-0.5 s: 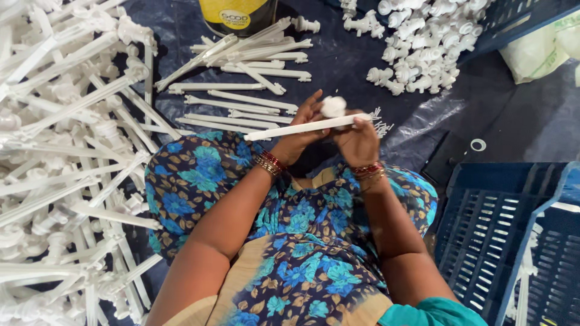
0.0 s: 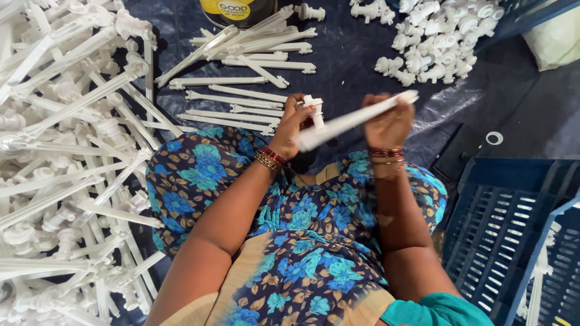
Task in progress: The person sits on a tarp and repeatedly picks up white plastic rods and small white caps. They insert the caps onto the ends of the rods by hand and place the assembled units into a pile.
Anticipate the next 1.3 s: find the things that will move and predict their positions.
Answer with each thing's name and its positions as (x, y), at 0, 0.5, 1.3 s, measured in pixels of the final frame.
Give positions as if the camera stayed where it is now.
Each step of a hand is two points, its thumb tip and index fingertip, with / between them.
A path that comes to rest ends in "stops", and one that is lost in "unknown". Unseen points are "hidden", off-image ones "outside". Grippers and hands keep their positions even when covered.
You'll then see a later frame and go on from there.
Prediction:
long white plastic rod: (358, 120) (368, 134) (367, 134)
small white plastic cap: (314, 108) (316, 115) (321, 120)
left hand: (311, 109)/(306, 99) (323, 118)/(324, 108) (329, 122)/(331, 112)
right hand: (404, 96)/(395, 95) (341, 118)/(344, 107) (336, 124)/(336, 113)

